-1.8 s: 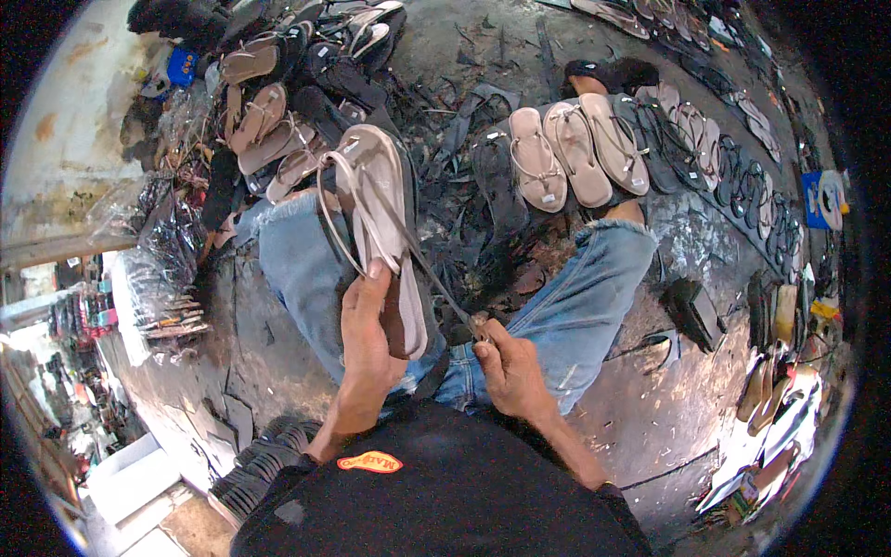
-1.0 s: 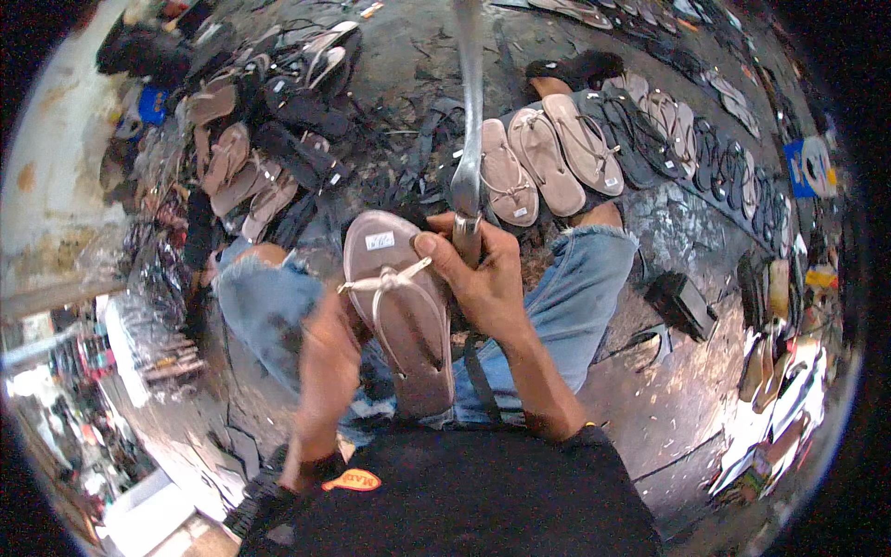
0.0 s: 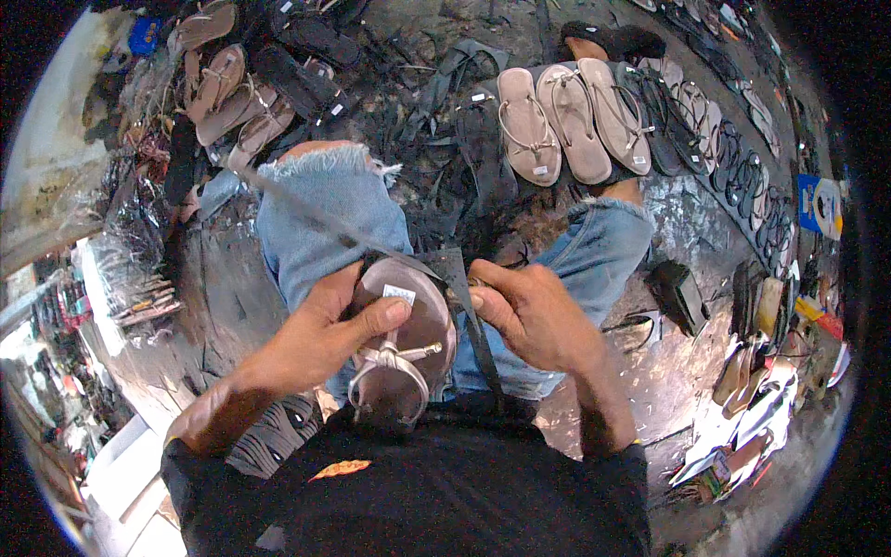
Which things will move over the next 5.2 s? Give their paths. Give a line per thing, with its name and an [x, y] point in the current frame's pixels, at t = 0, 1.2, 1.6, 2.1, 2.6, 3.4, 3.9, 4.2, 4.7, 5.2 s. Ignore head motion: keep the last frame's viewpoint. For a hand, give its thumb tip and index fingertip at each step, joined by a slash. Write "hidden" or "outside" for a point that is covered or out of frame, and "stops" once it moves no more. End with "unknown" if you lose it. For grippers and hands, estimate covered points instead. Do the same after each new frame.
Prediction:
long knife: [376, 248] [451, 261] [481, 252] [699, 301] [536, 220] [500, 187] [485, 173] [520, 42] [457, 227] [435, 282]
beige thong sandal: [398, 341] [359, 225] [371, 246] hidden hidden hidden hidden hidden hidden hidden
black thong sandal: [482, 146] [482, 146] [482, 146] [469, 138] [444, 89] [467, 94] [468, 111] [422, 155] [375, 392] [387, 367]
beige thong sandal: [528, 127] [528, 127] [528, 127] [528, 127] [504, 89] [517, 96] [519, 115] [514, 136] stops
beige thong sandal: [574, 124] [574, 124] [574, 124] [574, 124] [568, 103] [576, 106] [575, 120] [559, 131] stops
left hand: [408, 304]/[409, 279] [407, 310]/[402, 270] [399, 328]/[385, 284] [484, 148]/[449, 144] [444, 100]/[416, 117] [466, 109]/[466, 132] [467, 127]/[464, 138] [406, 219]/[367, 177] [327, 262]/[359, 244] [387, 302]/[387, 271]
right hand: [469, 296]/[480, 290] [499, 344]/[512, 333] [453, 238]/[454, 249] [683, 306]/[667, 303] [523, 248]/[518, 258] [466, 169]/[476, 185] [471, 124]/[471, 132] [471, 81]/[449, 102] [517, 329]/[503, 323] [486, 342]/[500, 333]

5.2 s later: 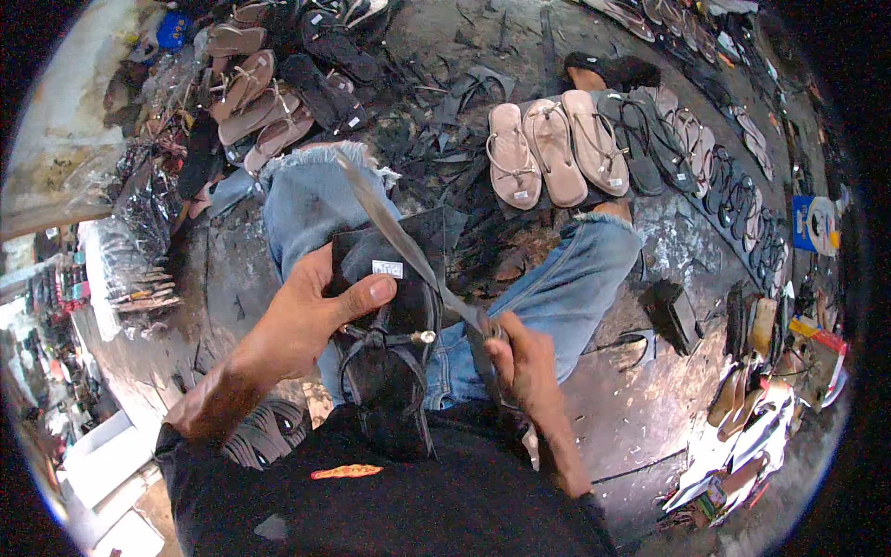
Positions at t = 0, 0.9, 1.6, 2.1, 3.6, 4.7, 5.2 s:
long knife: [434, 283] [524, 303] [420, 197] [404, 245] [439, 284] [470, 274] [416, 257]
black thong sandal: [388, 341] [376, 138] [390, 225] [362, 243] [375, 356] [372, 193] [351, 231]
left hand: [393, 278]/[393, 259] [376, 172]/[387, 163] [417, 300]/[415, 285] [379, 294]/[392, 293] [386, 263]/[378, 238] [367, 190]/[387, 175] [407, 291]/[393, 259]
right hand: [482, 340]/[495, 334] [523, 314]/[513, 317] [474, 261]/[471, 265] [451, 310]/[459, 304] [485, 342]/[500, 334] [498, 366]/[499, 357] [488, 312]/[498, 309]

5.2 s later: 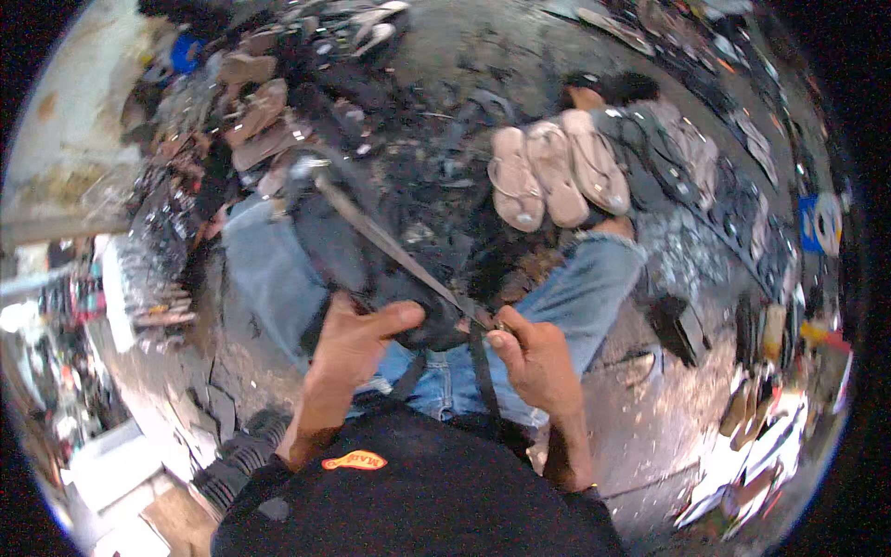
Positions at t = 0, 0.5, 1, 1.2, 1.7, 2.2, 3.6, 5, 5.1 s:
long knife: [425, 276] [726, 334] [652, 370] [677, 337] [692, 353] [569, 276] [490, 186] [573, 228] [553, 261]
black thong sandal: [362, 251] [362, 84] hidden hidden hidden hidden hidden hidden hidden
beige thong sandal: [515, 178] [515, 178] [508, 161] [515, 151] [516, 131] [498, 116] [508, 121] [359, 375] [354, 377]
beige thong sandal: [555, 174] [555, 174] [549, 164] [558, 160] [560, 148] [544, 140] [543, 141] [533, 176] [533, 176]
left hand: [415, 308]/[403, 278] [360, 95]/[357, 93] [512, 182]/[495, 169] [522, 175]/[492, 154] [521, 157]/[496, 138] [502, 137]/[483, 143] [501, 140]/[491, 141] [348, 246]/[383, 251] [345, 258]/[379, 265]
right hand: [493, 329]/[503, 327] [698, 365]/[698, 357] [643, 386]/[637, 386] [674, 354]/[666, 352] [669, 368]/[689, 362] [560, 289]/[562, 282] [467, 166]/[475, 153] [557, 291]/[538, 278] [543, 312]/[526, 299]

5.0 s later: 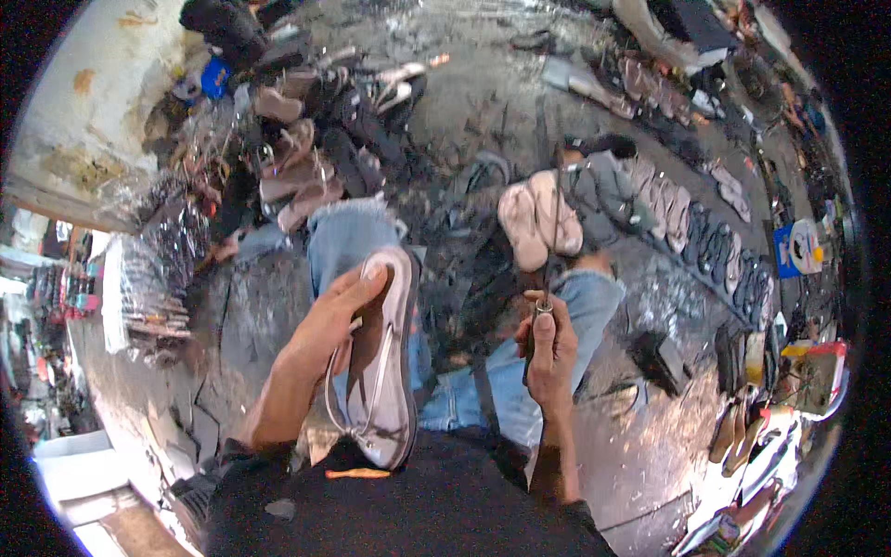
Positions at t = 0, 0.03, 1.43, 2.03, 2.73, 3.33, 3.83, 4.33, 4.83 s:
long knife: [553, 251] [537, 277] [586, 230] [506, 290] [509, 347] [467, 285] [579, 221] [521, 327] [452, 289]
beige thong sandal: [381, 355] [377, 358] [370, 177] [404, 230] [407, 188] [400, 177] [417, 202] [389, 198] [383, 217]
left hand: [378, 253]/[403, 264] [374, 263]/[398, 276] [377, 187]/[390, 177] [423, 257]/[427, 242] [420, 187]/[422, 178] [413, 171]/[414, 165] [437, 207]/[438, 197] [397, 185]/[398, 185] [398, 218]/[390, 217]
right hand: [542, 301]/[526, 295] [532, 317]/[517, 311] [578, 262]/[557, 266] [508, 343]/[508, 345] [508, 362]/[500, 358] [480, 354]/[489, 354] [508, 272]/[513, 256] [510, 331]/[504, 328] [494, 348]/[504, 347]

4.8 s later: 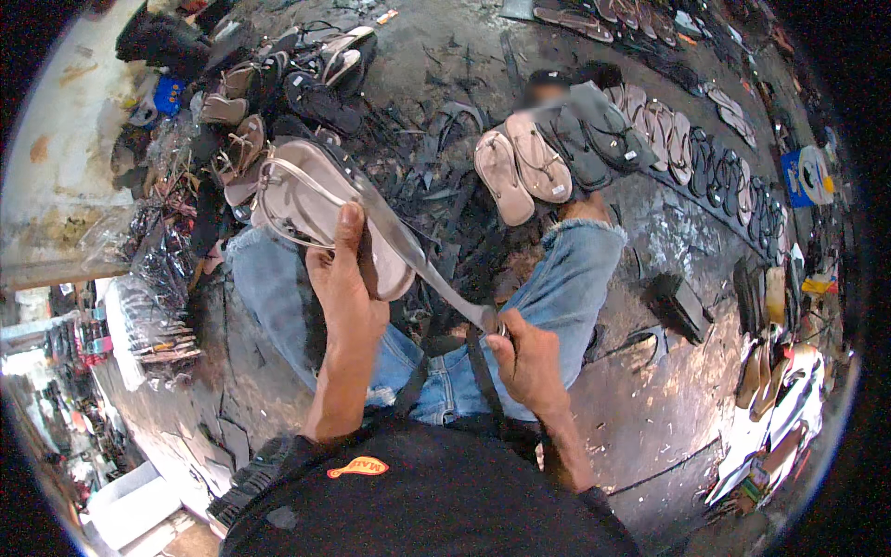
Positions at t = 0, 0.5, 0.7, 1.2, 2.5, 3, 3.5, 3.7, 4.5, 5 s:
long knife: [432, 276] [434, 260] [441, 271] [344, 164] [370, 280] [528, 215] [456, 313] [424, 288] [705, 320] [645, 226]
beige thong sandal: [334, 216] [345, 245] [342, 254] [343, 268] [387, 366] [314, 213] [339, 251] [345, 270] [223, 117] [223, 117]
beige thong sandal: [503, 177] [503, 177] [503, 177] [503, 177] [503, 177] [503, 177] [503, 177] [503, 177] [503, 177] [458, 147]
rubber sheet with attached sandals: [574, 146] [574, 146] [574, 146] [574, 146] [574, 146] [574, 146] [574, 146] [574, 146] [574, 146] [542, 138]
left hand: [348, 216]/[345, 212] [364, 260]/[357, 250] [337, 274]/[341, 273] [348, 300]/[347, 281] [374, 310]/[377, 297] [313, 246]/[317, 216] [377, 295]/[376, 267] [392, 326]/[382, 297] [454, 171]/[440, 179] [486, 171]/[459, 179]
right hand: [486, 337]/[500, 331] [432, 250]/[431, 253] [437, 280]/[431, 276] [389, 208]/[403, 208] [446, 318]/[467, 317] [532, 225]/[510, 232] [506, 366]/[514, 356] [491, 337]/[502, 336] [697, 328]/[674, 326] [621, 267]/[607, 270]

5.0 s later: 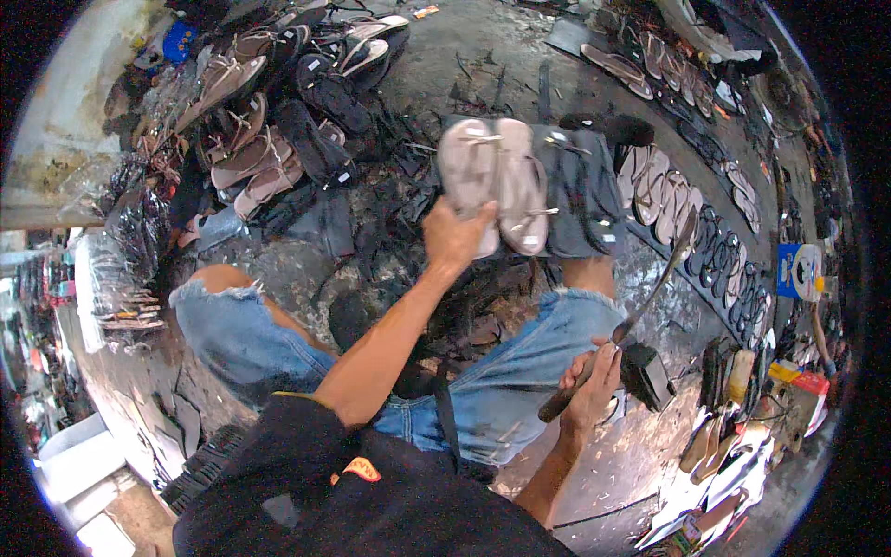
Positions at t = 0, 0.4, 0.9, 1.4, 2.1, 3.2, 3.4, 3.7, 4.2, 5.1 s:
long knife: [640, 309] [487, 272] [470, 262] [450, 240] [417, 181] [420, 423] [404, 364] [395, 342] [489, 219] [408, 298]
beige thong sandal: [469, 181] [408, 202] [410, 204] [398, 201] [386, 223] [339, 460] [348, 449] [353, 432] [297, 349] [364, 338]
rubber sheet with attached sandals: [560, 191] [495, 163] [494, 169] [486, 168] [505, 178] [506, 189] stops
left hand: [492, 210]/[460, 208] [415, 201]/[413, 227] [420, 209]/[427, 233] [410, 206]/[421, 227] [396, 233]/[404, 256] [323, 372]/[341, 346] [353, 388]/[360, 352] [364, 383]/[362, 352] [331, 286]/[363, 258] [390, 334]/[390, 338]
right hand: [607, 345]/[592, 342] [480, 303]/[485, 304] [466, 269]/[481, 294] [449, 248]/[460, 247] [431, 186]/[427, 191] [453, 483]/[460, 475] [443, 425]/[458, 419] [431, 368]/[436, 336] [492, 345]/[488, 271] [469, 386]/[476, 378]

